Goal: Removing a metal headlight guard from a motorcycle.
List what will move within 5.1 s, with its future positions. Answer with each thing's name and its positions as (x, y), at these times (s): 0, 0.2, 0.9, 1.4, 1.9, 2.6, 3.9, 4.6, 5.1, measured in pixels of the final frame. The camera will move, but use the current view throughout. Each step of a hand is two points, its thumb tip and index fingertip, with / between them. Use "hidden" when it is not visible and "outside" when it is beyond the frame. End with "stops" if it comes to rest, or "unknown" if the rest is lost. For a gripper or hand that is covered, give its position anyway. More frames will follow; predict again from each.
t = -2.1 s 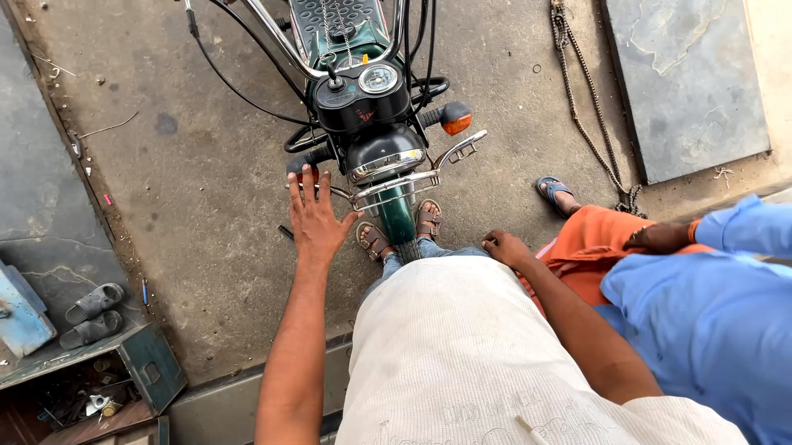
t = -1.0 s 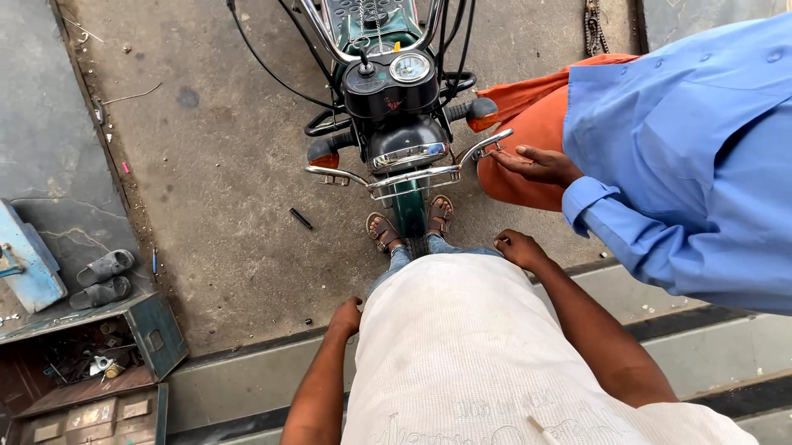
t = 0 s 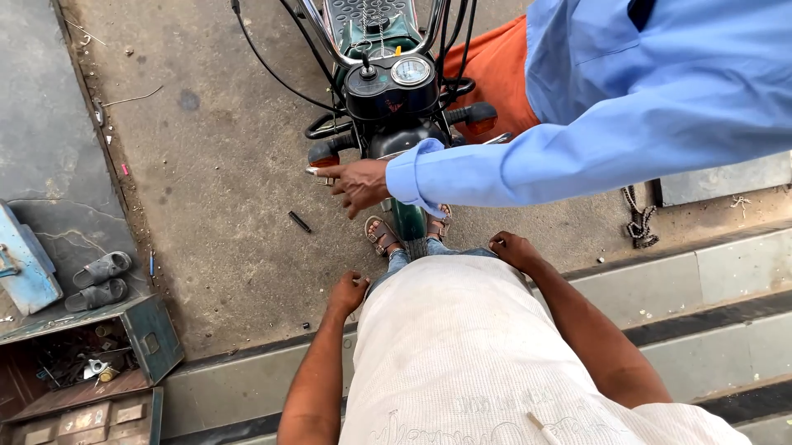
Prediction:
left hand: (367, 279)/(357, 275) (366, 276)/(355, 272) (369, 276)/(359, 273) (369, 275)/(358, 271) (367, 274)/(356, 270) (366, 266)/(346, 253) (372, 200)/(325, 166) (373, 195)/(329, 163) (373, 188)/(330, 153)

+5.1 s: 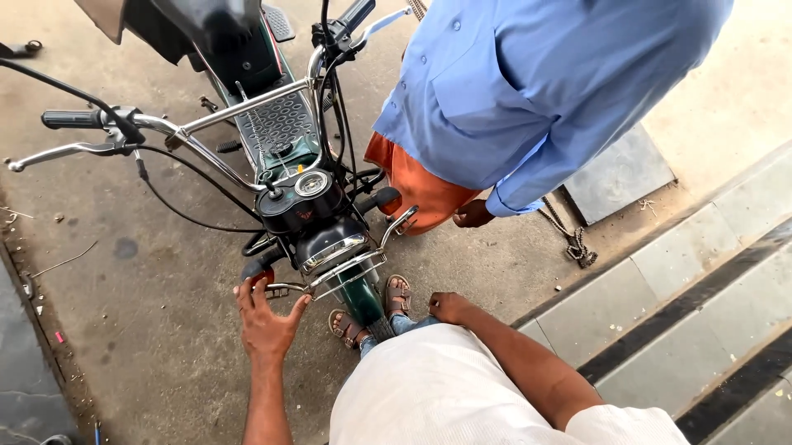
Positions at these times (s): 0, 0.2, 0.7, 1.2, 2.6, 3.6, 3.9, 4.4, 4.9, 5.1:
left hand: (309, 300)/(263, 280) (310, 303)/(264, 282) (312, 306)/(264, 287) (313, 309)/(265, 289) (341, 316)/(273, 294) (299, 339)/(313, 299) (329, 329)/(336, 295) (379, 334)/(346, 284) (379, 326)/(338, 282) (379, 323)/(335, 281)
right hand: (430, 310)/(431, 307) (429, 310)/(432, 307) (430, 312)/(432, 309) (430, 311)/(432, 308) (411, 220)/(386, 235) (413, 229)/(391, 233) (387, 221)/(372, 227) (399, 285)/(385, 249) stops

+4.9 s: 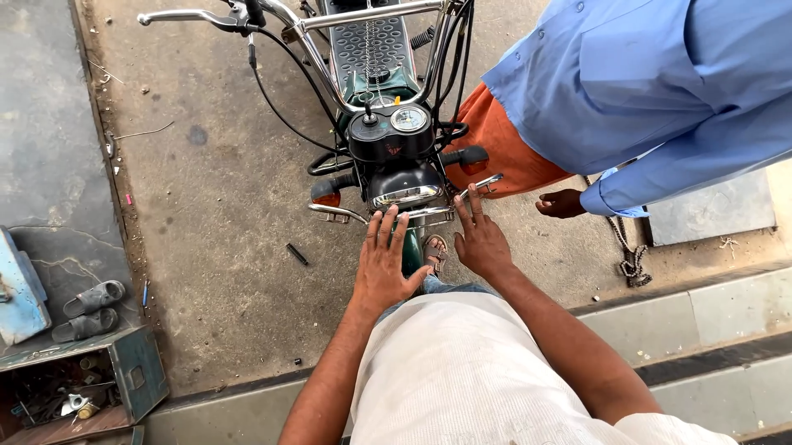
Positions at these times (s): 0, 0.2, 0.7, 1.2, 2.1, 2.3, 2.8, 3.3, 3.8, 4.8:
left hand: (430, 272)/(406, 216) (431, 269)/(403, 214) (431, 268)/(403, 214) (409, 247)/(401, 216) (406, 231)/(393, 216) (407, 227)/(393, 214) (405, 233)/(391, 217) (408, 240)/(394, 216) stops
right hand: (459, 238)/(461, 196) (455, 240)/(460, 195) (441, 239)/(456, 196) (429, 268)/(430, 223) (451, 246)/(453, 219) (449, 244)/(452, 220) (454, 220)/(461, 207) (447, 246)/(447, 206) (460, 227)/(448, 183) (455, 246)/(462, 201)

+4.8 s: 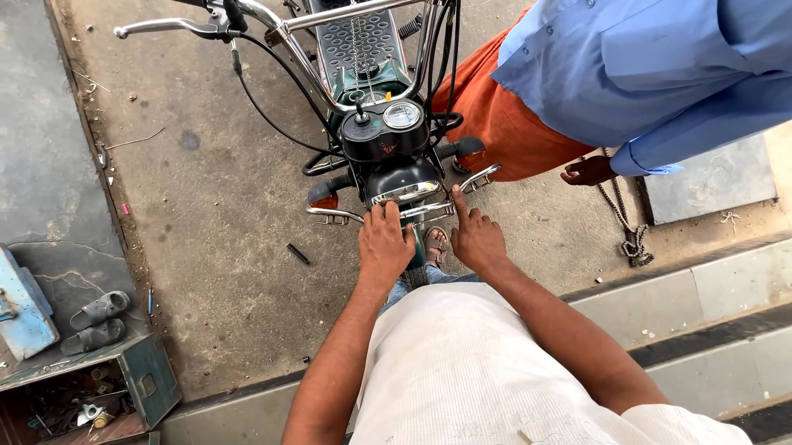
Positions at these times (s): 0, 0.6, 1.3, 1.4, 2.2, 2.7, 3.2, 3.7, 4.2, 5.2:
right hand: (455, 233)/(459, 187) (443, 231)/(452, 184) (441, 233)/(448, 186) (440, 234)/(450, 185) (429, 253)/(433, 201) (428, 255)/(434, 203) (424, 255)/(430, 203) (424, 254)/(429, 203) (424, 254)/(428, 204) (431, 249)/(436, 203)

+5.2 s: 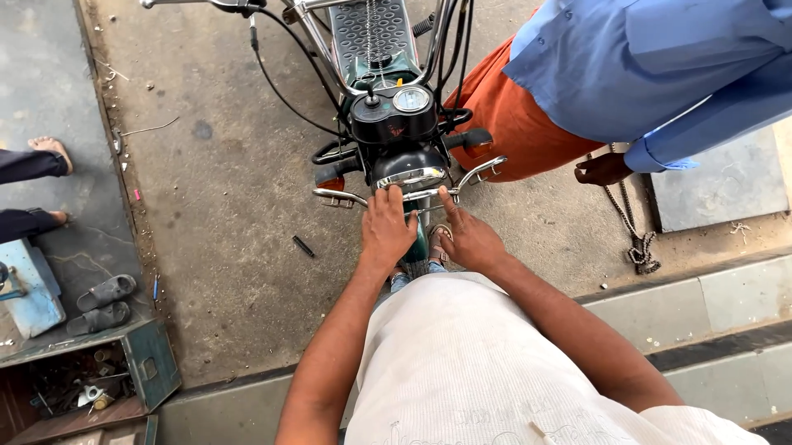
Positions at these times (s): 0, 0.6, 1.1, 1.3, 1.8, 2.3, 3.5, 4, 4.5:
right hand: (440, 236)/(448, 188) (442, 260)/(441, 254) (443, 238)/(438, 228) (437, 242)/(448, 194) (439, 252)/(436, 206) (436, 255)/(431, 209) (439, 260)/(432, 216) (441, 268)/(439, 241) (442, 274)/(442, 253)

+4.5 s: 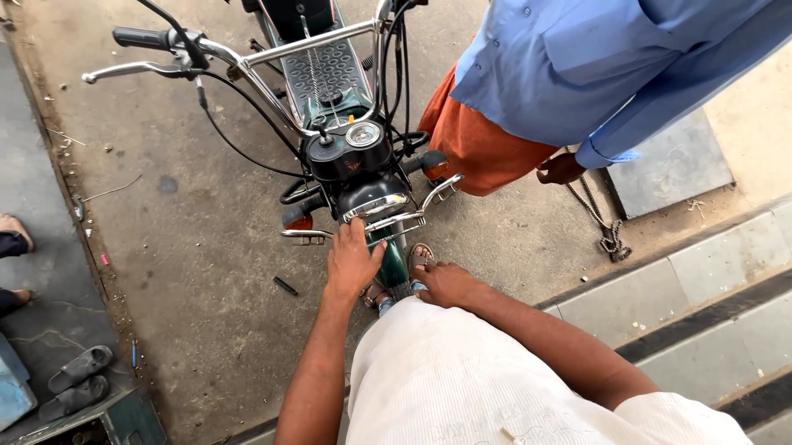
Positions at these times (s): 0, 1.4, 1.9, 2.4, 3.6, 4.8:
left hand: (381, 245)/(361, 228) (386, 240)/(365, 227) (349, 235)/(336, 226) (355, 231)/(338, 229) (357, 224)/(337, 225) (311, 219)/(290, 222)
right hand: (419, 297)/(417, 276) (400, 237)/(397, 210) (406, 218)/(413, 212) (418, 206)/(418, 202) (413, 202)/(417, 204) (410, 191)/(413, 192)

